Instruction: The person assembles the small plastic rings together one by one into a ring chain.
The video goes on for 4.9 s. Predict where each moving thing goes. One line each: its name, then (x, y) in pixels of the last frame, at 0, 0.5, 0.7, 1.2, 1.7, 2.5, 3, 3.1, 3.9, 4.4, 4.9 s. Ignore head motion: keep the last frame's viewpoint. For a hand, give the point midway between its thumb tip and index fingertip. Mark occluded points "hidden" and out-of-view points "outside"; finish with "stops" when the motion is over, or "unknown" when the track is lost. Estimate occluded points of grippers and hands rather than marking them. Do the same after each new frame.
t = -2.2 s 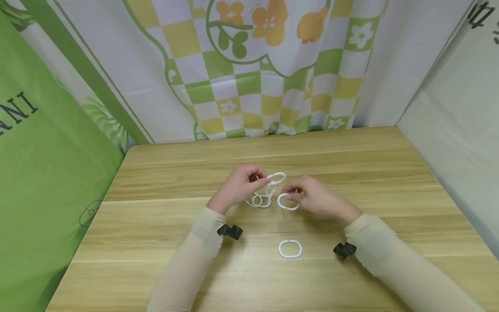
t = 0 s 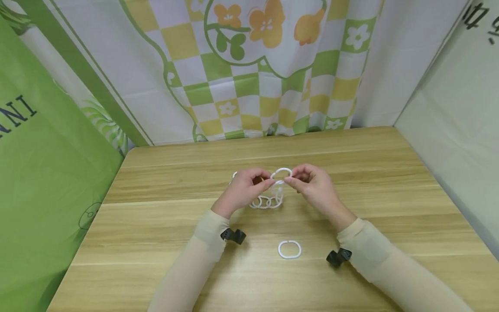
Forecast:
white plastic ring chain: (266, 200) (263, 199) (263, 199) (265, 200) (264, 200) (270, 204) (273, 209) (272, 209) (285, 191) (278, 190) (278, 192)
white plastic ring: (281, 174) (277, 172) (277, 173) (279, 176) (281, 185) (283, 194) (301, 194) (302, 194) (337, 183) (332, 189) (330, 190)
white plastic ring: (289, 250) (289, 250) (289, 250) (297, 258) (293, 222) (298, 196) (304, 185) (308, 184) (353, 175) (350, 184) (346, 188)
left hand: (277, 182) (271, 177) (271, 177) (274, 179) (277, 183) (285, 192) (271, 179) (258, 173) (227, 169) (216, 182) (217, 186)
right hand: (291, 179) (290, 213) (297, 231) (298, 244) (294, 213) (302, 183) (312, 176) (316, 174) (360, 166) (356, 173) (354, 183)

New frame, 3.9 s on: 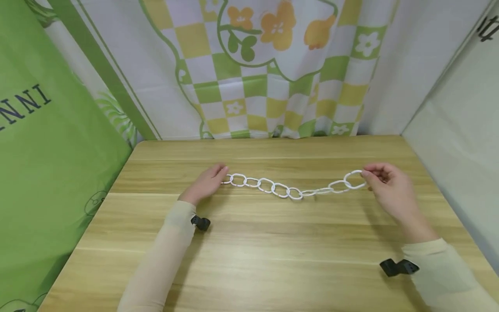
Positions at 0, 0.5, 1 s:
white plastic ring: (356, 179) (353, 188) (348, 192)
left hand: (232, 167) (220, 179) (221, 182)
right hand: (363, 171) (359, 178) (356, 188)

